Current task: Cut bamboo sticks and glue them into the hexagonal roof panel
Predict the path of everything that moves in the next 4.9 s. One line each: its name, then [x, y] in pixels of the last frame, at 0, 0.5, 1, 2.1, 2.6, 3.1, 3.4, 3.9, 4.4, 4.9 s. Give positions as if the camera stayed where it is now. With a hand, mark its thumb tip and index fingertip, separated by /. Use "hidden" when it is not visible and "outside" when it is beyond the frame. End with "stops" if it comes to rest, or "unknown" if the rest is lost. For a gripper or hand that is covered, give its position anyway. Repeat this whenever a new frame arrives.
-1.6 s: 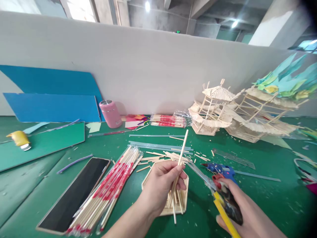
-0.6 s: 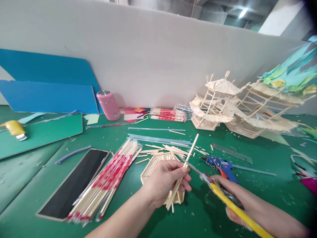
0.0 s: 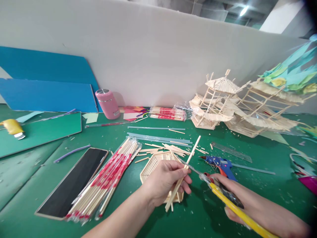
shears with red and yellow handles: [215, 186] [218, 191] [216, 194] hidden [209, 200] [215, 206] [209, 201] [209, 203] stops
bunch of bare bamboo sticks: [184, 173] [186, 170] [186, 169] [184, 167] [186, 168] [191, 175] [187, 171] [186, 170] [184, 173] [182, 174]
left hand: [193, 170]/[190, 178] [195, 171]/[196, 183] [192, 170]/[194, 183] [187, 167]/[182, 181] [184, 171]/[185, 177] [196, 173]/[188, 188] [187, 174]/[186, 190] [182, 179]/[186, 178] [187, 172]/[181, 190] [191, 173]/[186, 190]
right hand: [223, 209]/[211, 193] [220, 210]/[211, 181] [214, 208]/[212, 199] unknown

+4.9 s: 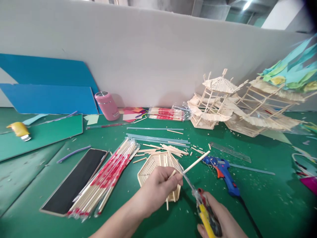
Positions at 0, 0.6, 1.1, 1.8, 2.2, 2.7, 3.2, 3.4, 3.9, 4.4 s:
shears with red and yellow handles: [203, 206] [204, 212] [204, 211] [204, 210] [205, 211] [203, 209] [206, 213] [206, 214] [219, 206] hidden
bunch of bare bamboo sticks: [176, 175] [177, 179] [180, 179] [179, 178] [177, 182] [177, 178] [174, 179] [174, 182] [165, 177] [176, 187]
left hand: [184, 174]/[179, 190] [185, 177]/[181, 193] [178, 185]/[179, 196] [182, 180]/[178, 197] [185, 181]/[179, 197] [183, 179]/[179, 194] [185, 180]/[180, 194] [177, 178]/[174, 191] [173, 169]/[176, 179] [178, 189]/[173, 205]

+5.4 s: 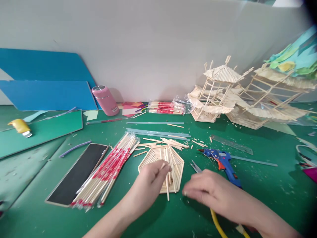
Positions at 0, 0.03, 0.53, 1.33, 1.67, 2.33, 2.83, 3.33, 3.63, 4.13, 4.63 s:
bunch of bare bamboo sticks: [162, 167] [159, 165] [159, 158] [148, 163] hidden hidden hidden hidden hidden [154, 155] [156, 160]
chopstick pair in red-printed wrapper: hidden hidden hidden hidden hidden [124, 162] [136, 164] [126, 180] stops
left hand: [170, 168]/[169, 182] [169, 164]/[169, 175] [166, 150]/[165, 148] [156, 158]/[155, 152] [137, 155]/[137, 156] [125, 153]/[121, 160] [141, 161]/[142, 164] [153, 160]/[150, 163] [163, 157]/[159, 160] [159, 158]/[159, 158] [159, 158]/[161, 162]
right hand: [189, 191]/[189, 203] [190, 182]/[187, 191] [178, 141]/[175, 143] [185, 157]/[179, 154] [192, 175]/[187, 172] [191, 181]/[186, 178] [184, 177]/[179, 175] [179, 176]/[174, 172] [173, 176]/[167, 173] [173, 175]/[167, 172] [173, 171]/[169, 167]

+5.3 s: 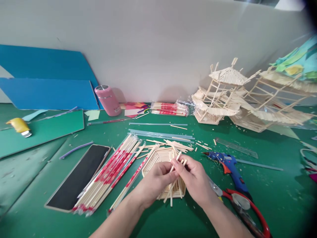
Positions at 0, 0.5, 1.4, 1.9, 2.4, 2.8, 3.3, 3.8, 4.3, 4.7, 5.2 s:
bunch of bare bamboo sticks: [174, 169] [174, 159] [170, 161] [178, 159] [180, 161] [180, 159] [179, 156] [166, 160] [161, 161] [161, 162] [160, 157]
left hand: [183, 173]/[187, 174] [169, 158]/[173, 172] [167, 157]/[171, 161] [170, 163]/[177, 167] [170, 166]/[178, 164] [170, 169]/[175, 176] [174, 172]/[178, 178] [163, 161]/[165, 155] [166, 167]/[170, 161] [166, 166]/[171, 164] [166, 162]/[170, 164]
right hand: [175, 161]/[173, 169] [171, 155]/[172, 154] [168, 165]/[165, 172] [171, 165]/[170, 159] [171, 171]/[168, 166] [173, 163]/[171, 160] [175, 156]/[176, 162] [162, 162]/[166, 168] [160, 166]/[157, 168] [159, 168]/[155, 168] [157, 167]/[152, 166]

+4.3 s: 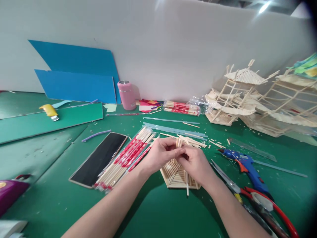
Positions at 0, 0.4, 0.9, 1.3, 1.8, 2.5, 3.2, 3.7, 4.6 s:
bunch of bare bamboo sticks: [179, 148] [179, 148] [178, 144] [176, 145] [166, 170] [163, 177] [159, 178] [174, 182] [171, 166]
few cut bamboo sticks: [187, 177] [187, 177] [187, 177] [187, 177] [187, 177] [187, 177] [187, 177] [187, 177] [187, 170]
left hand: [186, 151]/[188, 147] [185, 151]/[189, 151] [185, 147]/[188, 150] [184, 146]/[185, 152] [174, 173]/[175, 176] [169, 185]/[173, 184] [168, 168]/[170, 176] [181, 163]/[187, 171] [176, 152]/[179, 155]
right hand: [177, 153]/[174, 156] [176, 154]/[171, 155] [175, 153]/[169, 152] [173, 156]/[171, 161] [161, 179]/[159, 185] [158, 188]/[158, 191] [159, 188]/[170, 200] [177, 192]/[184, 205] [185, 157]/[190, 159]

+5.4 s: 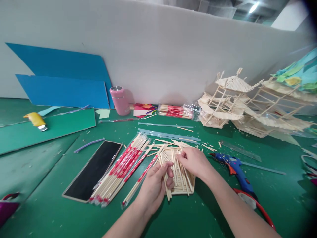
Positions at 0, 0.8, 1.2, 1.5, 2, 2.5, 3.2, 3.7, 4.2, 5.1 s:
bunch of bare bamboo sticks: [165, 177] [164, 174] [163, 174] [163, 173] [162, 173] [164, 172] [159, 165] [146, 183] [146, 186] [146, 181]
few cut bamboo sticks: [183, 172] [182, 173] [182, 173] [182, 172] [183, 171] [173, 172] [166, 157] [154, 176] [156, 174] [184, 165]
left hand: [169, 163]/[172, 164] [168, 162]/[170, 162] [167, 162]/[169, 161] [166, 161]/[169, 161] [167, 162]/[168, 161] [171, 164]/[176, 165] [165, 165]/[169, 171] [158, 185]/[163, 189] [161, 185]/[159, 188] [160, 177]/[164, 176]
right hand: [179, 155]/[183, 162] [172, 156]/[173, 152] [171, 155]/[171, 149] [170, 155]/[170, 149] [170, 153]/[173, 153] [165, 155]/[168, 156] [164, 160]/[162, 160] [156, 182]/[150, 181] [156, 180]/[149, 178] [187, 163]/[186, 165]

